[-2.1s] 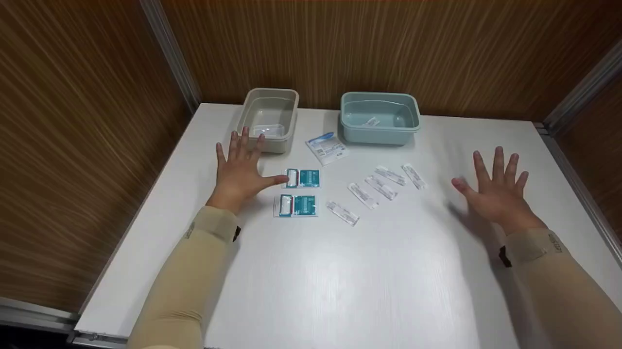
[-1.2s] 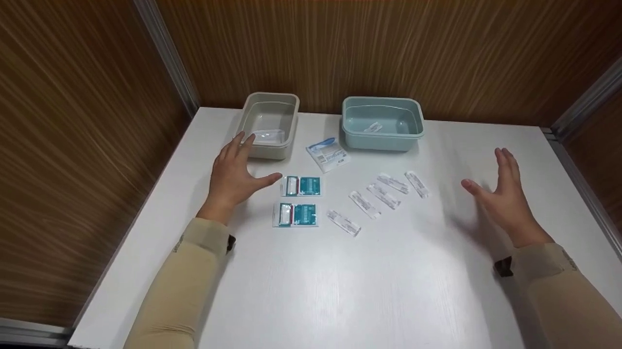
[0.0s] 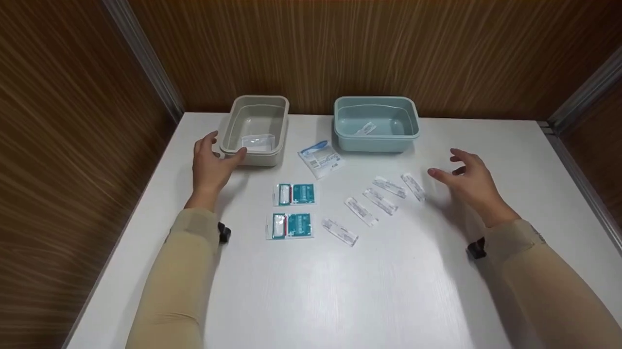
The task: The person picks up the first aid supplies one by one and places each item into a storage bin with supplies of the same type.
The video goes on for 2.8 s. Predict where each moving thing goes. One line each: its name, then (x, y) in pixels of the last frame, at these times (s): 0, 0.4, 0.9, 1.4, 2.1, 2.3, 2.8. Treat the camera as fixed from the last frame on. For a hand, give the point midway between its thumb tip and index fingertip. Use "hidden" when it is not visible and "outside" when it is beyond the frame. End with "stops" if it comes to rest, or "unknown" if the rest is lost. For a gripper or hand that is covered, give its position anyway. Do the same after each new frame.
beige plastic bin: (256, 130) (256, 130) (256, 130) (255, 131) (249, 138) (247, 142) (246, 146)
white wrapped adhesive bandage: (413, 187) (413, 187) (412, 185) (416, 185) (421, 157) (421, 145) (409, 118)
left hand: (237, 138) (236, 138) (236, 141) (235, 144) (228, 152) (226, 156) (225, 161)
right hand: (444, 158) (430, 176) (424, 190) (428, 190) (434, 163) (433, 152) (420, 126)

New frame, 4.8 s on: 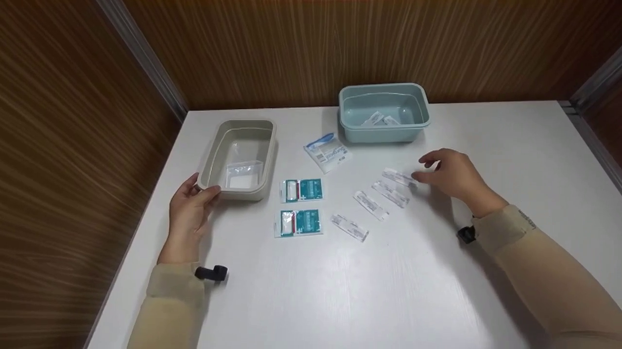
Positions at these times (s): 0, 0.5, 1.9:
white wrapped adhesive bandage: (399, 178) (399, 178) (406, 131)
right hand: (421, 166) (417, 180) (425, 141)

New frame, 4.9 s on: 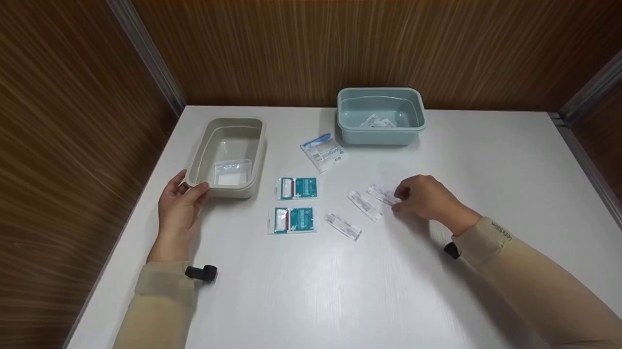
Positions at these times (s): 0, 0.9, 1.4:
white wrapped adhesive bandage: (383, 197) (390, 162) (398, 116)
right hand: (400, 202) (406, 169) (413, 124)

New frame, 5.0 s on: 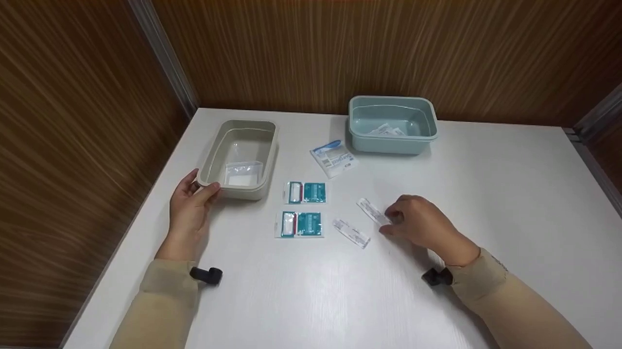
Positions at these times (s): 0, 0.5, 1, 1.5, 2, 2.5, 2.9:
white wrapped adhesive bandage: (373, 211) (372, 212) (372, 216) (373, 219) (375, 213) (398, 173) (416, 129)
right hand: (390, 222) (391, 222) (393, 219) (394, 221) (398, 216) (417, 177) (432, 137)

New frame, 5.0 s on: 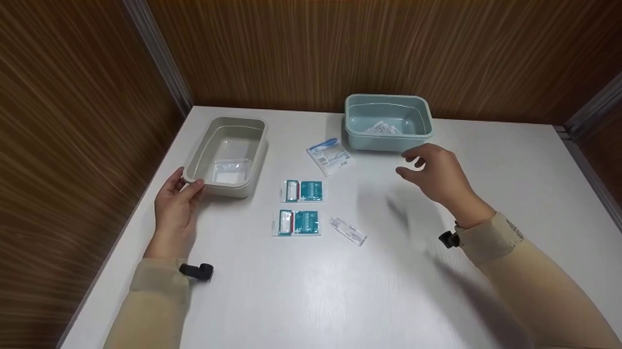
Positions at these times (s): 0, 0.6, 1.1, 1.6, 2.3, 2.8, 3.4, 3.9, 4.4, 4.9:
white wrapped adhesive bandage: (348, 231) (348, 231) (348, 231) (348, 231) (347, 229) (349, 234) (349, 238) (351, 240) (356, 227) (364, 212)
right hand: (405, 163) (387, 192) (374, 212) (367, 228) (365, 236) (371, 237) (371, 236) (373, 232) (378, 223) (387, 209)

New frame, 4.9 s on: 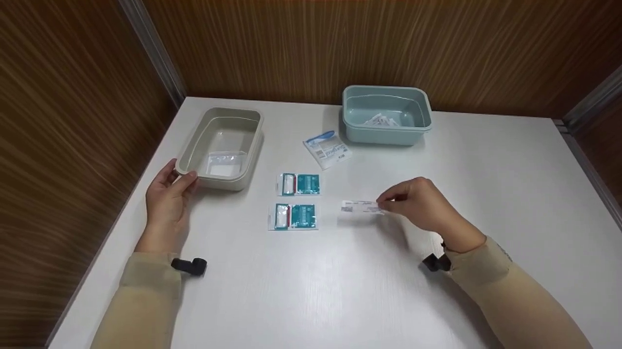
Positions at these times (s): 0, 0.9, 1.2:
white wrapped adhesive bandage: (363, 207) (400, 124) (404, 104)
right hand: (385, 203) (418, 125) (420, 106)

